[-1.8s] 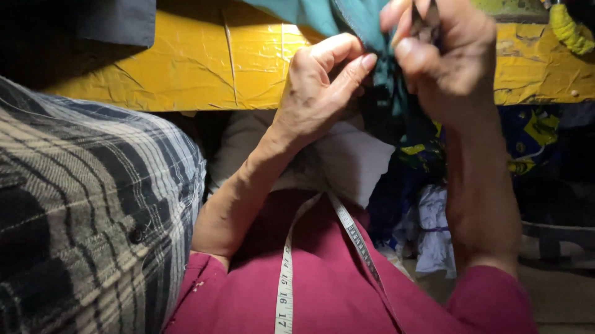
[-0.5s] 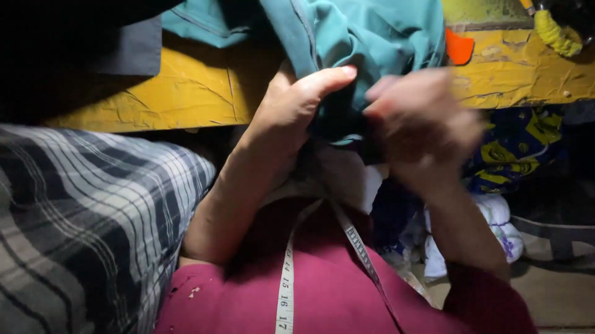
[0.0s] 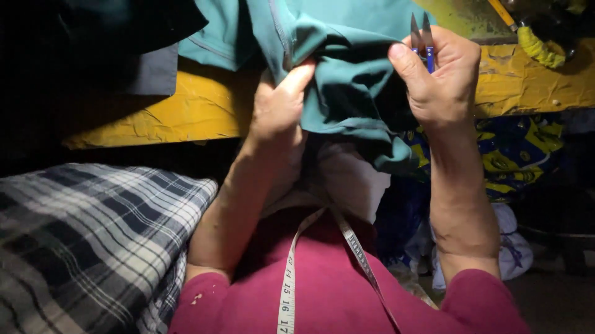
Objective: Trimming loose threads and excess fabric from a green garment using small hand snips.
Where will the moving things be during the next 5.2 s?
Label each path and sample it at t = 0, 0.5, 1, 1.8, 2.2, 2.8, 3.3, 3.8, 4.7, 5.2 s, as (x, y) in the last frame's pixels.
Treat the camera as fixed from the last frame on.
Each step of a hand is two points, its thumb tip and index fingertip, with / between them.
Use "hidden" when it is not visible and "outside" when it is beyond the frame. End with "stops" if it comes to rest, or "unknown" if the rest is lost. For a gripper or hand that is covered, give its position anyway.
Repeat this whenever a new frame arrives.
teal green garment: (344, 60) (356, 52) (352, 33) (354, 25) (355, 25) (343, 38) (341, 11) (341, 19) (336, 29) (344, 37)
small blue-handled thread snips: (424, 45) (427, 30) (424, 36) (444, 27) (430, 34) (414, 19) (408, 24) (454, 5) (462, 18) (440, 30)
left hand: (319, 83)/(320, 60) (375, 34)/(366, 48) (375, 32)/(367, 32) (384, 39)/(376, 44) (386, 44)/(380, 47) (360, 16)/(356, 14) (368, 21)/(362, 17) (366, 31)/(353, 19) (367, 66)/(355, 46) (356, 61)/(346, 44)
right hand: (394, 45)/(400, 59) (406, 25)/(404, 30) (392, 39)/(404, 50) (409, 23)/(409, 19) (395, 37)/(402, 38) (383, 19)/(385, 2) (386, 15)/(387, 19) (412, 15)/(411, 28) (402, 56)/(400, 59) (408, 62)/(414, 72)

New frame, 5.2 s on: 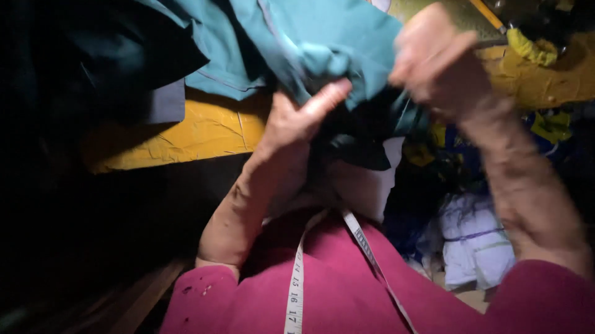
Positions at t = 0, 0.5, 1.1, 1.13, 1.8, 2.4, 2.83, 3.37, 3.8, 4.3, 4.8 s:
teal green garment: (335, 60) (350, 63) (346, 53) (348, 54) (339, 47) (334, 49) (335, 46) (339, 45) (355, 56) (348, 52) (342, 54)
small blue-handled thread snips: (424, 48) (411, 55) (415, 71) (417, 68) (406, 75) (435, 60) (399, 97) (387, 94) (450, 99) (399, 81) (417, 86)
left hand: (347, 82)/(337, 65) (351, 51)/(346, 40) (355, 95)/(366, 75) (342, 111)/(365, 76) (358, 62)/(357, 65) (358, 58)/(366, 71) (358, 62)/(365, 65) (353, 61)/(357, 62) (331, 69)/(332, 39) (344, 56)/(349, 48) (321, 44)/(310, 30)
right hand: (403, 69)/(409, 78) (378, 58)/(391, 67) (385, 63)/(399, 82) (387, 66)/(404, 87) (380, 59)/(379, 58) (391, 80)/(390, 84) (384, 86)/(383, 84) (377, 90)/(371, 89) (417, 77)/(417, 83) (382, 68)/(378, 79) (407, 76)/(398, 80)

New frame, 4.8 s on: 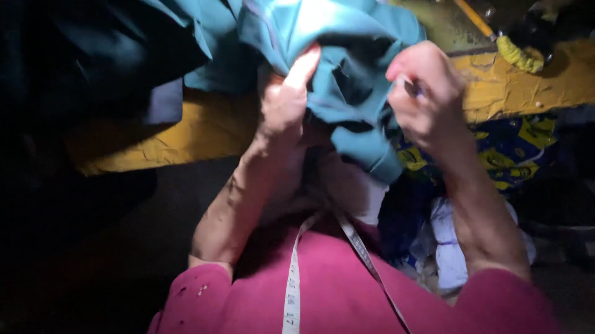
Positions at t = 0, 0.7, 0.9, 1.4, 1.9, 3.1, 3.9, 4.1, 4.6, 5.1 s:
small blue-handled thread snips: (412, 88) (390, 82) (379, 80) (379, 84) (396, 151) (388, 91) (358, 70) (370, 68) (384, 83) (378, 90)
left hand: (318, 46)/(307, 33) (331, 59)/(328, 46) (332, 57)/(329, 41) (333, 61)/(327, 42) (330, 141)/(286, 101) (344, 35)/(343, 49) (340, 37)/(333, 57) (337, 33)/(334, 54) (339, 37)/(331, 56) (337, 47)/(328, 50)
right hand: (403, 78)/(394, 82) (367, 82)/(374, 81) (360, 83)/(372, 92) (376, 87)/(377, 104) (388, 143)/(392, 131) (377, 78)/(380, 77) (336, 76)/(343, 83) (353, 73)/(344, 66) (368, 84)/(362, 83) (351, 75)/(349, 72)

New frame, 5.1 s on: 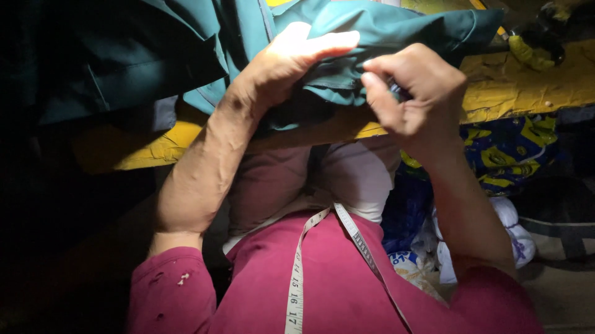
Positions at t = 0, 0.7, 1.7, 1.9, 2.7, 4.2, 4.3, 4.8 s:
small blue-handled thread snips: (396, 89) (387, 83) (412, 81) (416, 85) (382, 94) (434, 52) (423, 73) (383, 92)
left hand: (356, 45)/(342, 48) (345, 84)/(349, 50) (348, 72)/(344, 58) (348, 71)/(344, 55) (351, 77)/(346, 56) (353, 68)/(355, 52) (353, 68)/(356, 53) (353, 74)/(352, 60)
right hand: (369, 74)/(366, 71) (356, 84)/(362, 81) (388, 86)/(385, 86) (384, 89)/(387, 75) (375, 103)/(375, 98) (413, 71)/(427, 60) (385, 91)/(407, 67) (383, 85)/(371, 90)

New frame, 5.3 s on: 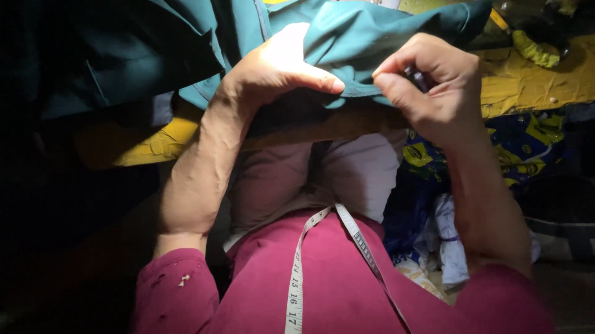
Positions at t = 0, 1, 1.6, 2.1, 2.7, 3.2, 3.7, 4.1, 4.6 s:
teal green garment: (353, 48) (343, 51) (354, 54) (355, 55) (351, 63) (359, 48) (336, 43) (338, 32) (324, 33)
small blue-handled thread snips: (416, 77) (387, 90) (400, 87) (376, 95) (396, 73) (399, 133) (396, 52) (393, 50) (366, 41)
left hand: (348, 89)/(356, 56) (350, 92)/(348, 67) (346, 90)/(355, 56) (347, 90)/(355, 59) (344, 100)/(351, 91) (353, 84)/(334, 45) (371, 130)/(327, 80) (378, 120)/(326, 74) (365, 127)/(319, 85)
right hand: (377, 75)/(379, 77) (370, 83)/(371, 96) (384, 93)/(387, 86) (357, 101)/(372, 108) (372, 101)/(369, 48) (385, 124)/(374, 115) (370, 48)/(365, 34) (349, 57)/(349, 60) (337, 59)/(344, 65)

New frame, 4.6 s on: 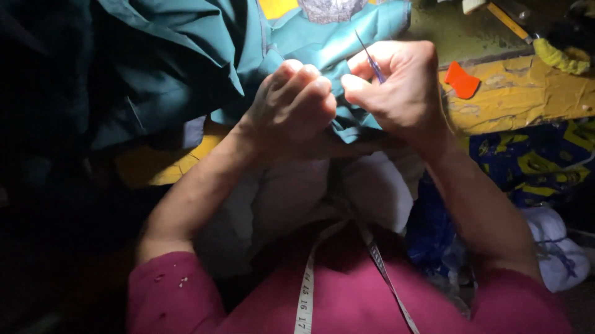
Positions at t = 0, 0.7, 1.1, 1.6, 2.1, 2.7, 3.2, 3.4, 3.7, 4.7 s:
teal green garment: (330, 58) (319, 55) (328, 62) (331, 56) (344, 58) (337, 51) (339, 51) (342, 55) (342, 55) (347, 61)
small blue-handled thread snips: (372, 61) (365, 90) (379, 74) (367, 80) (374, 77) (382, 74) (369, 73) (386, 108) (392, 81) (403, 85)
left hand: (372, 145)/(325, 107) (354, 136)/(323, 104) (359, 149)/(320, 104) (343, 119)/(314, 102) (343, 98)/(326, 94) (338, 74)/(316, 83) (339, 70)/(318, 78) (340, 72)/(316, 81) (340, 69)/(314, 73) (340, 73)/(311, 77)
right hand: (345, 80)/(351, 85) (340, 83)/(347, 87) (373, 80)/(366, 77) (366, 76)/(364, 75) (393, 102)/(382, 75) (355, 82)/(353, 84) (353, 88)/(351, 95) (367, 96)/(358, 94) (359, 76)/(349, 71) (382, 86)/(378, 94)

